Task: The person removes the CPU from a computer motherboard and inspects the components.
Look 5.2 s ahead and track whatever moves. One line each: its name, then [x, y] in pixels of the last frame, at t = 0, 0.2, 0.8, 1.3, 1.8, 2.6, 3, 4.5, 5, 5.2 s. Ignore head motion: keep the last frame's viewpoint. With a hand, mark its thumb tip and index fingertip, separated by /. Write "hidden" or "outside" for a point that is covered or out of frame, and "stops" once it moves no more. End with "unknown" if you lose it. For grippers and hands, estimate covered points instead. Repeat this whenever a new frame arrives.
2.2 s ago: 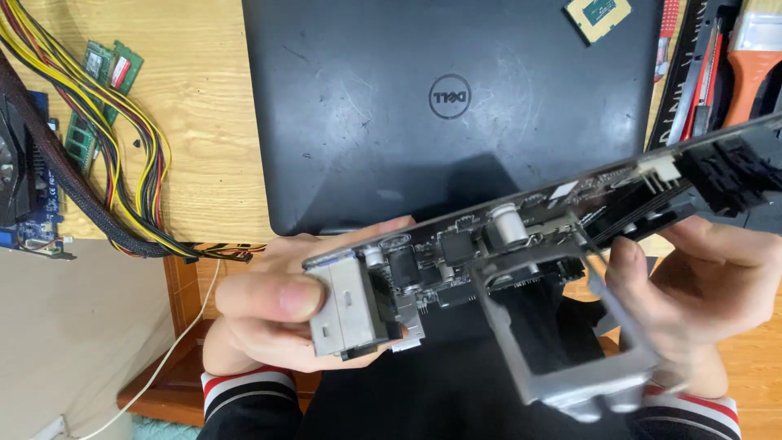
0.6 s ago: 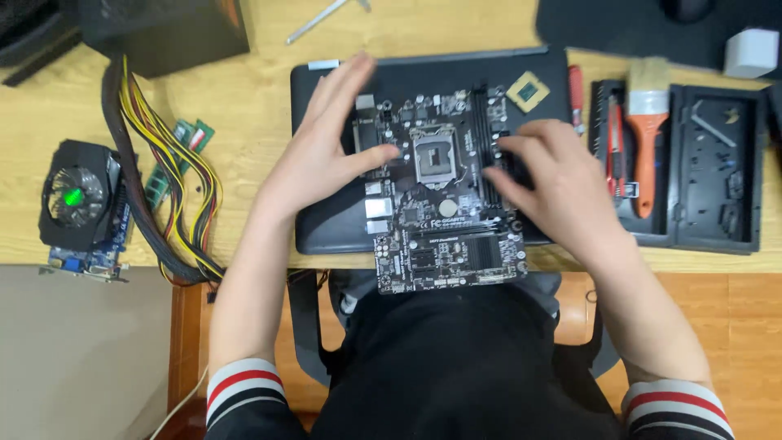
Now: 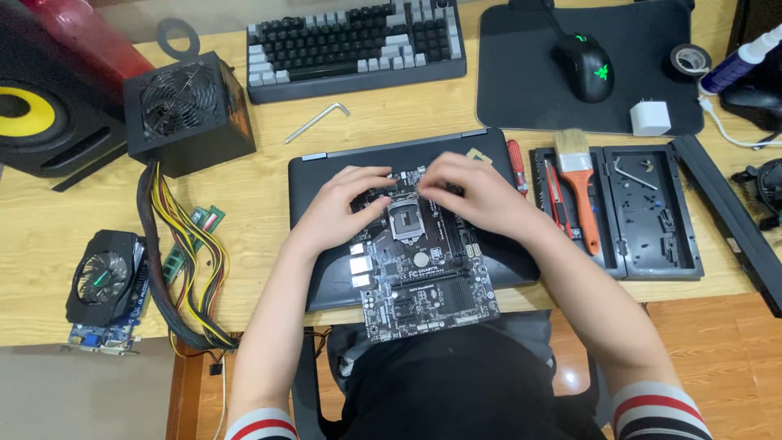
black motherboard: [422, 253] [429, 257] [425, 247] [427, 253] [426, 250] [434, 250] [434, 251] [436, 242] stops
square CPU chip: [480, 158] [480, 158] [480, 158] [480, 158] [475, 171] [553, 183] [549, 199] [493, 330] [499, 316] [486, 297]
left hand: [387, 206]/[390, 182] [394, 207]/[398, 177] [397, 183]/[402, 160] [396, 179]/[398, 172] [393, 170]/[400, 164] [394, 169]/[400, 164] [394, 169]/[399, 164] [477, 333]/[476, 289] [484, 322]/[480, 267] [470, 300]/[466, 240]
right hand: [422, 202]/[420, 194] [423, 175]/[422, 164] [440, 178]/[432, 165] [533, 150]/[531, 140] [494, 192]/[486, 149] [608, 194]/[572, 159] [604, 184]/[544, 186] [513, 289]/[459, 279] [515, 277]/[446, 278] [504, 263]/[435, 259]

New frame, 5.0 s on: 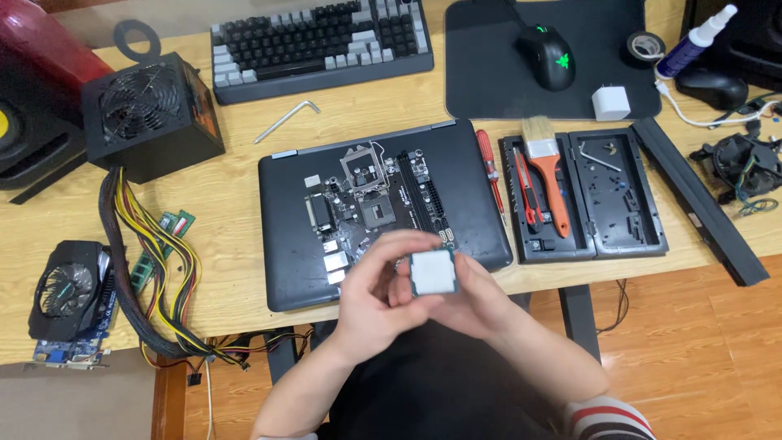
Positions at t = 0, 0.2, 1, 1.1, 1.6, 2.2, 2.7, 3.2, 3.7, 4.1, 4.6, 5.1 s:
black motherboard: [386, 224] [386, 224] [386, 224] [386, 224] [386, 224] [386, 224] [386, 224] [386, 224] [386, 224] [386, 224] [369, 219] [366, 215]
square CPU chip: [433, 273] [419, 256] [423, 274] [426, 277] [428, 263] [421, 262] [424, 274] [420, 279] [412, 268] [466, 145] [439, 142] [439, 142]
red-handled screwdriver: [491, 171] [491, 171] [491, 171] [491, 171] [491, 171] [491, 171] [491, 171] [491, 171] [491, 171] [491, 171] [491, 171] [488, 156]
left hand: [441, 307]/[430, 252] [425, 286]/[416, 230] [425, 308]/[408, 241] [425, 308]/[411, 246] [433, 273]/[423, 240] [436, 277]/[417, 242] [442, 286]/[423, 252] [436, 309]/[417, 257] [415, 298]/[405, 238] [370, 255]/[347, 195] [344, 239]/[337, 207] [359, 254]/[339, 209]
right hand: [465, 260]/[404, 273] [453, 248]/[392, 255] [436, 354]/[407, 285] [445, 343]/[415, 295] [438, 290]/[433, 251] [442, 263]/[434, 238] [438, 260]/[436, 250] [446, 265]/[432, 245] [427, 289]/[422, 243] [479, 164]/[481, 128] [497, 142]/[508, 141] [501, 156]/[509, 145]

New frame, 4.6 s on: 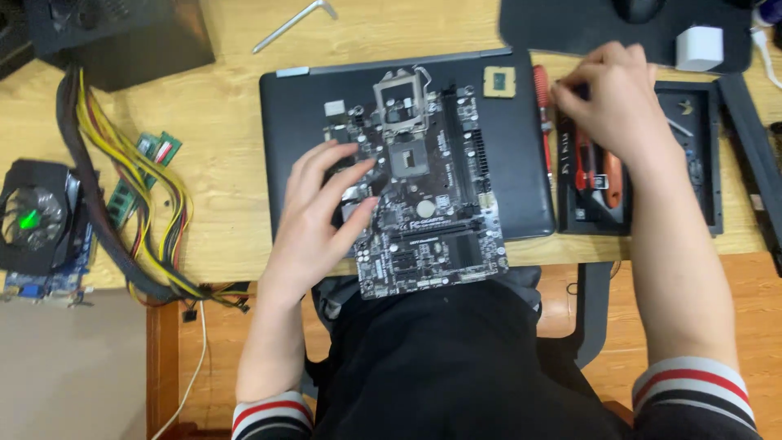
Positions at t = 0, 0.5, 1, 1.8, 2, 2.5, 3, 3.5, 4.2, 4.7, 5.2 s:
black motherboard: [418, 196] [415, 189] [415, 197] [413, 194] [416, 191] [422, 183] [431, 189] [433, 187] [428, 191] [423, 192] [423, 195]
red-handled screwdriver: [545, 120] [554, 107] [642, 72] [447, 235] [438, 236] [446, 231] [458, 236] [454, 239] [458, 243] [471, 243] [462, 242]
left hand: [372, 202]/[368, 163] [389, 222]/[370, 165] [356, 180]/[353, 143] [348, 219]/[341, 193] [348, 216]/[347, 197] [375, 231]/[372, 201] [379, 233]/[371, 202] [370, 232]/[368, 198] [365, 231]/[369, 199] stops
right hand: [565, 87]/[577, 87] [561, 104]/[573, 90] [688, 60]/[654, 71] [447, 236]/[441, 215] [438, 241]/[432, 219] [433, 243]/[426, 211] [434, 246]/[430, 220] [433, 248]/[430, 222] [441, 253]/[432, 228] stops

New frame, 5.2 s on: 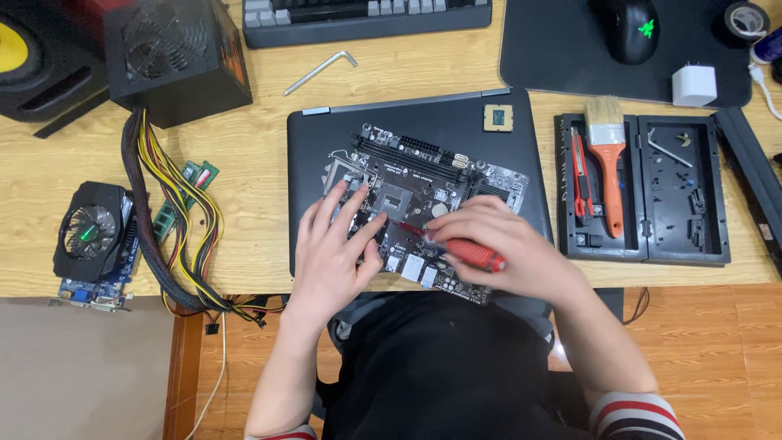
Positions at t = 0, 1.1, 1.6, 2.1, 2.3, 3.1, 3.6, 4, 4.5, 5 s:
black motherboard: [425, 210] [430, 218] [421, 214] [432, 209] [434, 208] [433, 208] [431, 186] [424, 186] [427, 189] [427, 193]
red-handled screwdriver: [455, 247] [509, 174] [522, 169] [515, 171] [501, 172] [473, 151] [578, 194] [601, 213] [512, 249] [513, 251]
left hand: [371, 244]/[379, 218] [393, 252]/[379, 216] [365, 222]/[332, 162] [377, 206]/[361, 147] [379, 207]/[365, 149] [376, 204]/[365, 151] [375, 185]/[358, 133] [454, 287]/[449, 244] [447, 284]/[450, 244] [445, 286]/[448, 248]
right hand: [446, 265]/[436, 239] [486, 178]/[488, 171] [500, 170]/[502, 172] [485, 180]/[491, 176] [467, 186]/[475, 174] [457, 185]/[450, 159] [546, 194]/[559, 200] [578, 197]/[582, 208] [505, 260]/[493, 219] [505, 257]/[506, 229]

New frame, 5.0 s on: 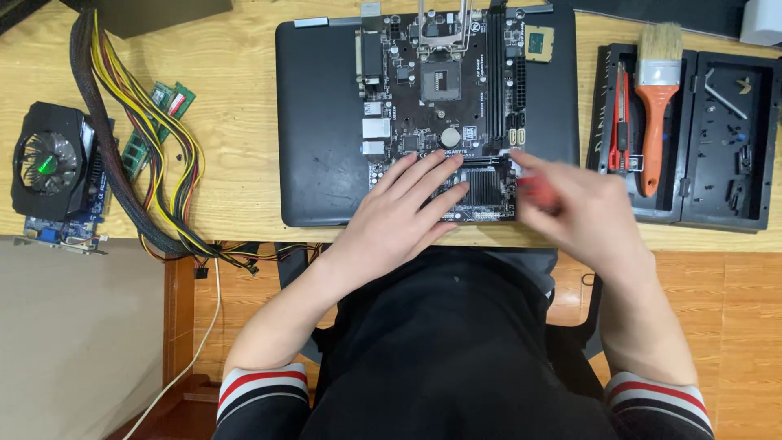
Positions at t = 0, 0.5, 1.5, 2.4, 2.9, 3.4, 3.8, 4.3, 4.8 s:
red-handled screwdriver: [535, 192] [613, 167] [630, 186] [616, 168] [575, 114] [590, 108] [620, 122] [556, 107] [558, 109]
left hand: [455, 228]/[463, 185] [467, 229]/[474, 185] [470, 219]/[481, 176] [469, 219]/[481, 176] [468, 220]/[479, 180] [467, 221]/[475, 178] [454, 192]/[453, 163] [432, 140]/[434, 119] [430, 138]/[432, 126]
right hand: [525, 198]/[531, 166] [600, 147]/[579, 167] [585, 169]/[593, 165] [568, 148]/[583, 158] [525, 110]/[559, 131] [548, 103]/[568, 129] [574, 107]/[581, 117] [511, 99]/[519, 98] [521, 96]/[526, 99]

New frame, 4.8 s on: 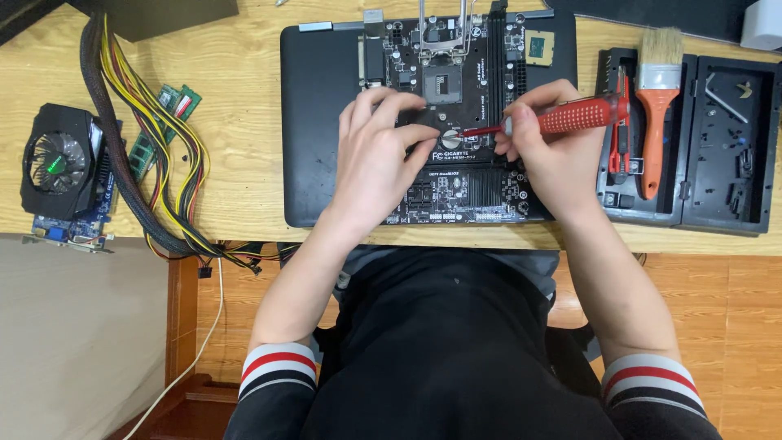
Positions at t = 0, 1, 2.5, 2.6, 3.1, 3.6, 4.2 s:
black motherboard: [446, 120] [443, 114] [460, 128] [460, 128] [460, 128] [460, 128] [452, 126]
red-handled screwdriver: [552, 120] [588, 115] [614, 116] [618, 116] [500, 256] [509, 219] [588, 80]
silver coin battery: [451, 139] [447, 131] [331, 124] [326, 125] hidden hidden hidden
left hand: [430, 147]/[433, 135] [429, 137]/[431, 129] [336, 135]/[319, 116] [334, 131]/[321, 118] [462, 209]/[463, 174] [481, 204]/[489, 160] [396, 147]/[384, 109]
right hand: [517, 108]/[521, 110] [550, 96]/[545, 109] [591, 89]/[569, 104] [598, 88]/[573, 105] [479, 267]/[477, 227] [504, 220]/[499, 182] [561, 99]/[583, 75]

